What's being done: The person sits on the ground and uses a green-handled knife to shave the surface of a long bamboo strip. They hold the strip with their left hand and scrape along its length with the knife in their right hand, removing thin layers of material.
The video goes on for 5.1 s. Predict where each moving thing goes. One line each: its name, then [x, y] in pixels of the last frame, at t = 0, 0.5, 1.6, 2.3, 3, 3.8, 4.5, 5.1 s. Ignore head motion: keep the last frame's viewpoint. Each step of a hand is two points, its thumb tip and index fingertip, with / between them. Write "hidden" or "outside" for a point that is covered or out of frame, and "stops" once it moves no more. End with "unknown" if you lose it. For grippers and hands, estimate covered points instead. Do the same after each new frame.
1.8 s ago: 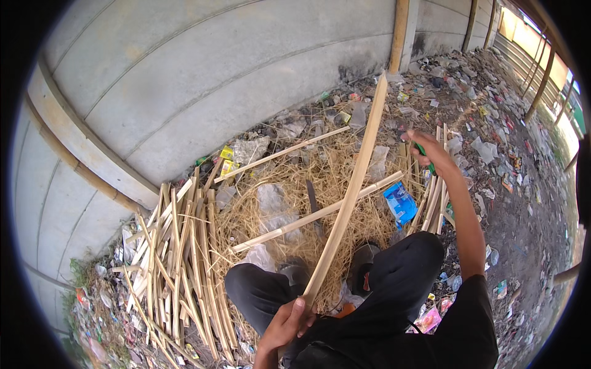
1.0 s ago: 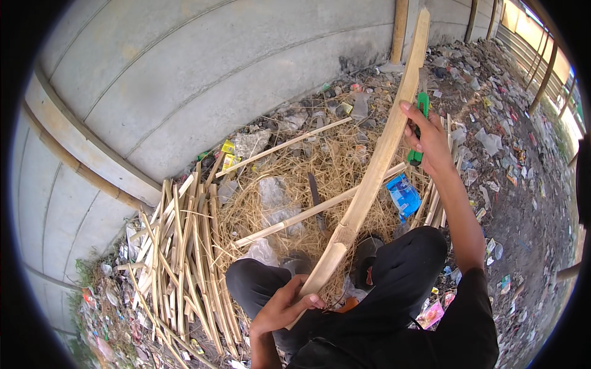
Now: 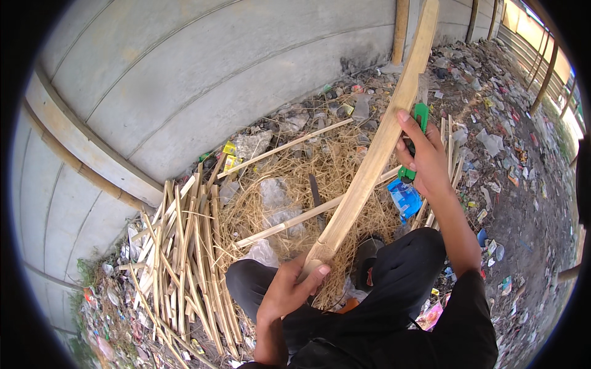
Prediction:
long bamboo strip: [367, 177] [360, 185] [349, 190] [361, 189] [371, 192] [364, 192] [351, 194] [360, 194]
green-handled utility knife: [418, 125] [366, 237] [357, 244] [365, 237] [353, 255] [376, 224] [388, 219] [348, 257]
left hand: [325, 265]/[325, 262] [326, 266]/[329, 262] [325, 264]/[322, 244] [332, 265]/[319, 249] [341, 272]/[324, 266] [335, 277]/[317, 274] [325, 281]/[305, 280] [337, 276]/[309, 274]
right hand: [400, 115]/[394, 126] [359, 248]/[365, 230] [350, 255]/[357, 238] [354, 248]/[363, 230] [347, 266]/[354, 248] [370, 233]/[379, 218] [379, 226]/[387, 212] [342, 267]/[346, 250]

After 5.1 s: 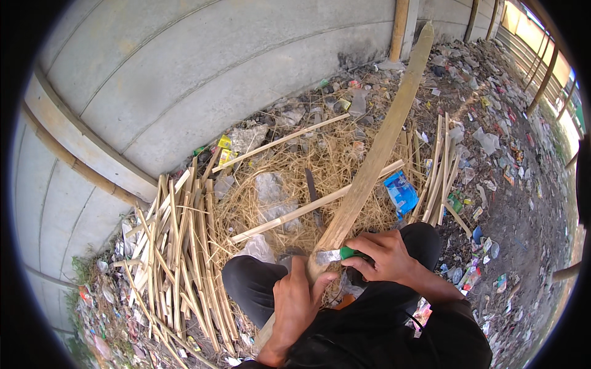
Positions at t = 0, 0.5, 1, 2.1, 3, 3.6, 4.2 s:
long bamboo strip: [360, 189] [361, 198] [349, 189] [358, 187] [367, 190] [368, 189] [371, 194]
green-handled utility knife: [347, 253] [405, 172] [372, 229] [354, 244] [347, 261] [357, 248] [449, 137]
left hand: [336, 272]/[307, 270] [326, 286]/[303, 284] [310, 273]/[316, 286] [331, 278]/[310, 273] [337, 278]/[305, 274] [339, 281]/[308, 278] [315, 295]/[310, 303]
right hand: [342, 263]/[346, 246] [400, 177]/[405, 167] [364, 240]/[370, 224] [347, 253]/[350, 231] [340, 272]/[345, 253] [351, 257]/[356, 239] [446, 120]/[438, 122]

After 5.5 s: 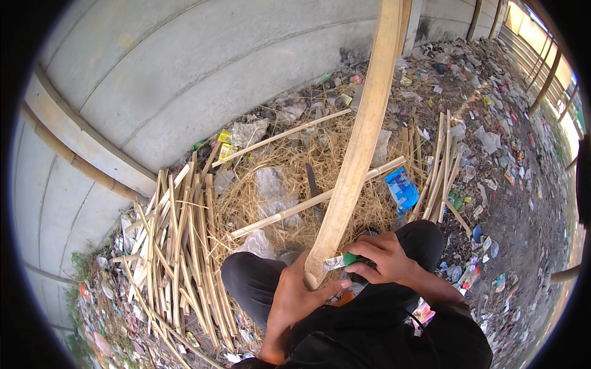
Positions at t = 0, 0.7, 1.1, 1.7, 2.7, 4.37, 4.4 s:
long bamboo strip: [349, 184] [347, 184] [351, 182] [359, 183] [368, 190] stops
green-handled utility knife: [350, 259] [342, 264] [355, 242] [353, 260] [411, 179] [364, 247] [361, 251]
left hand: [349, 285]/[329, 256] [355, 276]/[334, 254] [350, 275]/[327, 260] [353, 281]/[315, 267] [350, 290]/[322, 275] [342, 271]/[321, 267] [343, 271]/[322, 266]
right hand: [344, 268]/[347, 252] [340, 275]/[341, 255] [353, 247]/[358, 229] [347, 269]/[349, 251] [402, 182]/[408, 174] [355, 255]/[362, 241] [351, 259]/[358, 245]

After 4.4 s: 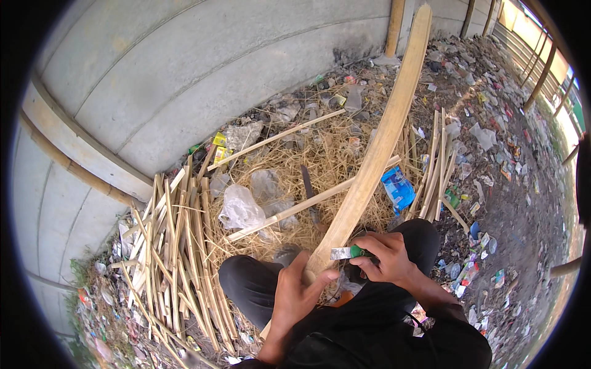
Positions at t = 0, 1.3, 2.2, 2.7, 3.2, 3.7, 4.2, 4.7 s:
long bamboo strip: [363, 187] [361, 194] [366, 197] [346, 195] [348, 193] [326, 178] [326, 202] [326, 192]
green-handled utility knife: [356, 252] [411, 196] [397, 192] [389, 200] [381, 156] [363, 160] [344, 216] [336, 219]
left hand: [339, 272]/[318, 268] [332, 288]/[314, 279] [335, 287]/[321, 279] [328, 274]/[306, 270] [328, 274]/[316, 270] [306, 258]/[309, 264] [312, 260]/[300, 264] [318, 261]/[300, 253]
right hand: [347, 260]/[353, 246] [400, 203]/[405, 195] [390, 196]/[398, 183] [375, 206]/[377, 185] [361, 164]/[363, 174] [355, 169]/[358, 155] [351, 224]/[343, 208] [339, 231]/[338, 212]

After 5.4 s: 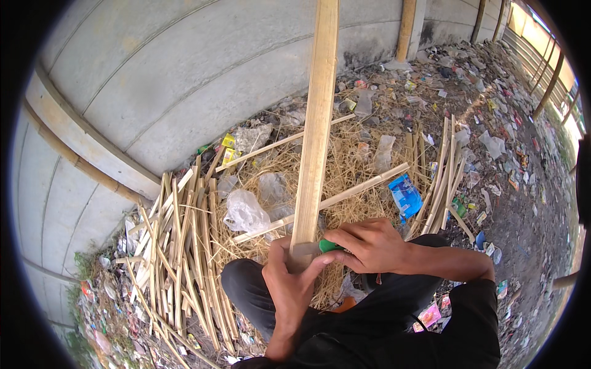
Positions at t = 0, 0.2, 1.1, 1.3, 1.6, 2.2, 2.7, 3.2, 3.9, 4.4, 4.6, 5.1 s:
long bamboo strip: [311, 180] [313, 180] [324, 181] [327, 182] [332, 184] [325, 186] [332, 182] [336, 198] [321, 196] [322, 197] [320, 197] [338, 180]
green-handled utility knife: [327, 245] [328, 243] [349, 205] [348, 206] [358, 192] [352, 208] [340, 227] [395, 145] [382, 165] [384, 166] [384, 165] [371, 186]
left hand: [329, 253]/[300, 244] [326, 251]/[302, 244] [325, 258]/[305, 262] [325, 260]/[305, 264] [321, 271]/[304, 272] [316, 274]/[306, 275] [321, 265]/[315, 269] [303, 284]/[313, 300] [289, 276]/[319, 304] [292, 276]/[319, 298] [313, 278]/[314, 279] [310, 267]/[309, 272]
right hand: [329, 258]/[328, 237] [330, 254]/[331, 236] [346, 215]/[351, 200] [347, 216]/[352, 201] [356, 200]/[361, 185] [348, 219]/[351, 206] [340, 232]/[343, 218] [391, 150]/[387, 152] [377, 171]/[375, 162] [379, 171]/[376, 163] [380, 170]/[376, 162] [368, 197]/[369, 186]

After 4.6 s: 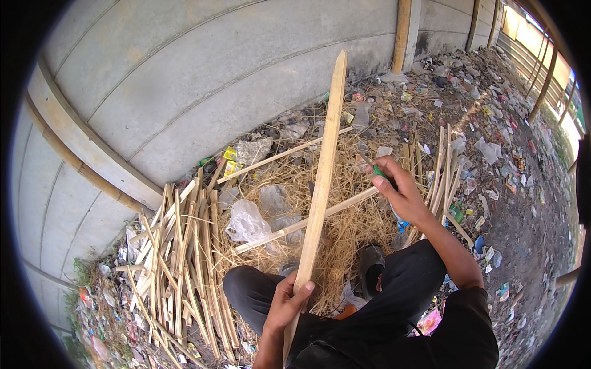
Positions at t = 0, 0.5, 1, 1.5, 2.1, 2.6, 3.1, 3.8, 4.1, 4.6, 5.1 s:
long bamboo strip: [319, 205] [335, 188] [347, 189] [341, 187] [342, 190] [339, 189] [347, 201] [343, 195] [348, 196] [349, 195] [330, 187]
green-handled utility knife: [379, 173] [367, 192] [360, 208] [339, 232] [345, 219] [349, 204] [406, 136] [369, 176] [376, 177] [377, 177] [337, 237]
left hand: [313, 281]/[314, 283] [310, 271]/[310, 276] [309, 273]/[317, 271] [314, 263]/[319, 265] [313, 264]/[319, 275] [309, 272]/[315, 271] [302, 298]/[308, 299] [309, 280]/[309, 263] [314, 281]/[312, 261] [315, 274]/[325, 273] [309, 260]/[311, 256]
right hand: [374, 177]/[371, 170] [364, 202]/[364, 192] [355, 221]/[360, 204] [337, 243]/[344, 227] [343, 229]/[347, 215] [345, 215]/[351, 200] [400, 134]/[401, 134] [348, 188]/[345, 178] [352, 187]/[344, 176] [372, 169]/[354, 173] [335, 249]/[338, 230]

